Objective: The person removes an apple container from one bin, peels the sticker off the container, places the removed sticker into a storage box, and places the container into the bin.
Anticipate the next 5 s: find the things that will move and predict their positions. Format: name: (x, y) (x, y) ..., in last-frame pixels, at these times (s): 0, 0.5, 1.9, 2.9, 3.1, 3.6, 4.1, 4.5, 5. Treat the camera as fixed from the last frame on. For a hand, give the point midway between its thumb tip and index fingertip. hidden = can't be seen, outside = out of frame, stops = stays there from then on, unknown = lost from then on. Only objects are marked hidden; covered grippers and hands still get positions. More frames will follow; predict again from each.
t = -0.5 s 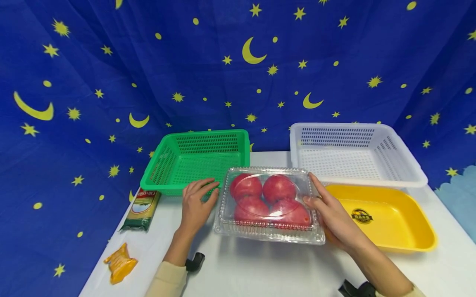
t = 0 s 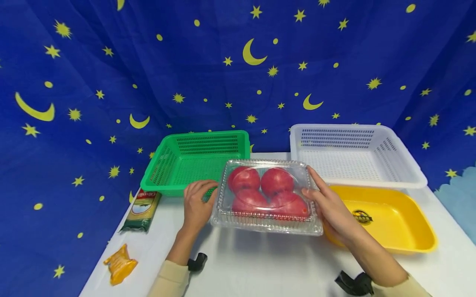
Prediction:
clear plastic container of red apples: (267, 196) (260, 183) (238, 156) (223, 154) (222, 153) (213, 155) (208, 158) (208, 160) (204, 164)
right hand: (305, 177) (296, 166) (270, 143) (250, 138) (248, 137) (238, 138) (232, 140) (232, 143) (228, 151)

